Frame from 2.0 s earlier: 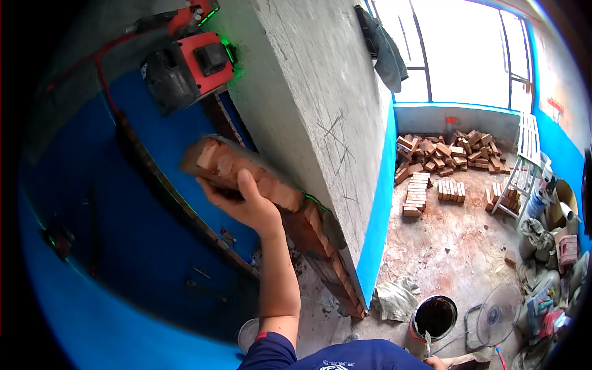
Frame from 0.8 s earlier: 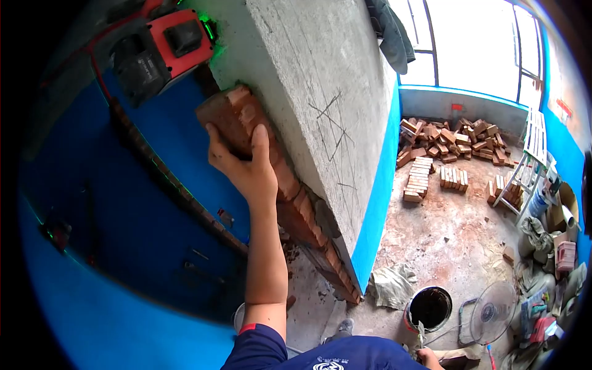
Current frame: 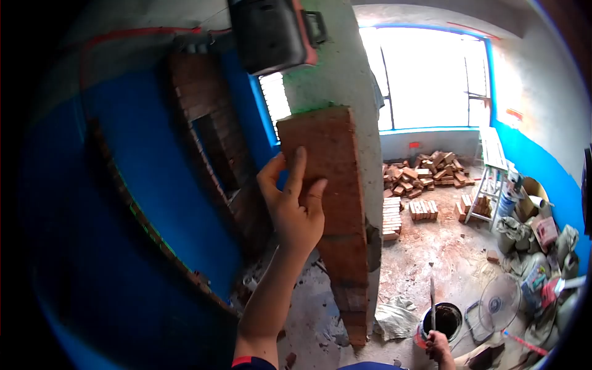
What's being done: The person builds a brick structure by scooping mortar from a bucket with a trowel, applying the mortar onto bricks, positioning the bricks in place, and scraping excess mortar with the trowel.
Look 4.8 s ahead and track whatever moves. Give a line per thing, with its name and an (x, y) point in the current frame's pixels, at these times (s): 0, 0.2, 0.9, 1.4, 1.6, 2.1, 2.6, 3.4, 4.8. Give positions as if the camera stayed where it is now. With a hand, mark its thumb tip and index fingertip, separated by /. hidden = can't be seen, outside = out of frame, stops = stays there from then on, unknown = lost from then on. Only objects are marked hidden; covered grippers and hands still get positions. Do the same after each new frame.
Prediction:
red brick: (324, 166) (324, 169) (334, 167) (337, 165) (342, 165) (340, 165) (338, 169) (336, 166) (335, 165)
metal brick trowel: (433, 301) (439, 271) (394, 225) (391, 206) (392, 203) (389, 191) (406, 219) (379, 211) (386, 198)
left hand: (323, 180)/(299, 148) (324, 177)/(276, 144) (332, 171)/(312, 138) (335, 171)/(307, 137) (339, 172)/(304, 137) (340, 171)/(305, 137) (337, 173)/(306, 137) (332, 172)/(302, 138) (336, 170)/(307, 136)
right hand: (431, 334)/(430, 341) (422, 326)/(417, 332) (370, 291)/(369, 297) (364, 273)/(365, 279) (367, 274)/(369, 280) (366, 266)/(370, 271) (364, 276)/(367, 277) (358, 277)/(360, 278) (362, 274)/(362, 279)

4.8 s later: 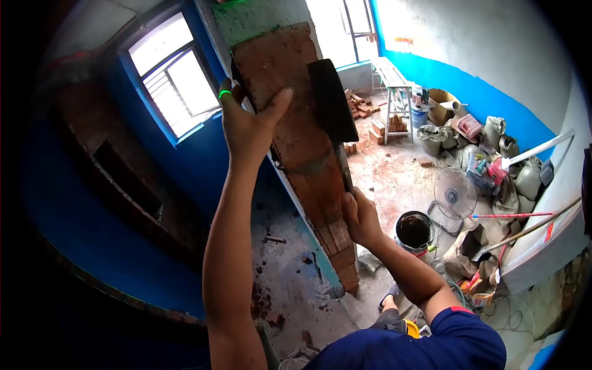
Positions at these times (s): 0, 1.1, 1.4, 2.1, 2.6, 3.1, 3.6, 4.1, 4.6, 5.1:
red brick: (282, 92) (283, 94) (283, 93) (287, 93) (285, 96) (252, 128) (286, 90) (281, 99) (262, 104) (225, 107)
metal brick trowel: (335, 116) (339, 140) (327, 143) (314, 201) (347, 178) (424, 203) (390, 144) (336, 95) (340, 183) (347, 213)
left hand: (290, 92)/(239, 78) (289, 93)/(242, 77) (289, 95)/(236, 78) (285, 97)/(232, 77) (269, 102)/(230, 85) (231, 110)/(195, 101) (276, 99)/(240, 85) (266, 100)/(228, 83) (251, 99)/(210, 87) (213, 97)/(188, 97)
right hand: (346, 196)/(346, 202) (334, 206)/(337, 209) (332, 211)/(335, 215) (366, 212)/(376, 216) (401, 183)/(409, 187) (430, 222)/(427, 237) (414, 191)/(409, 204) (389, 137)/(391, 146) (386, 203)/(387, 203) (385, 225)/(386, 224)

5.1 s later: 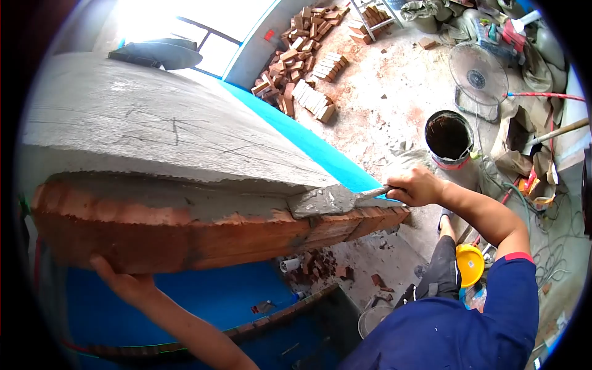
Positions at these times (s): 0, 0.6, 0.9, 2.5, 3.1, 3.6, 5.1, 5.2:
red brick: (113, 231) (208, 253) (214, 254) hidden hidden (104, 242) stops
metal brick trowel: (329, 201) (371, 223) (382, 216) hidden (454, 168) (434, 194) (170, 311) (167, 313)
left hand: (93, 260)/(96, 239) (111, 255)/(83, 248) (137, 264)/(108, 251) unknown
right hand: (389, 196)/(393, 189) (404, 243)/(409, 262) (411, 243)/(419, 258) unknown

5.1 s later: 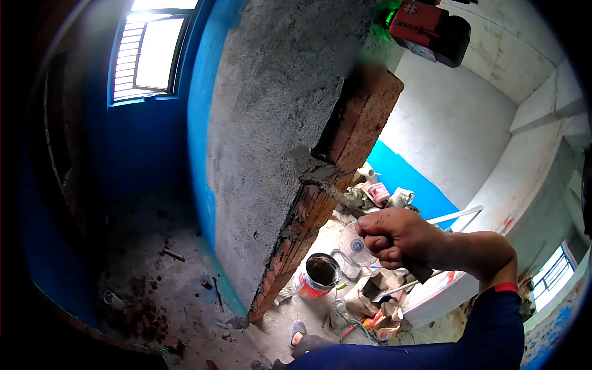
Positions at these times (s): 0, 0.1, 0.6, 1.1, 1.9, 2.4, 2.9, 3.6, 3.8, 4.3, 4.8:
metal brick trowel: (316, 173) (319, 170) (349, 121) (327, 159) (305, 200) (297, 199) (293, 220) (304, 226) (286, 245) (314, 219) (289, 245)
right hand: (364, 223)/(366, 239) (367, 222)/(374, 236) (400, 182)/(405, 197) unknown

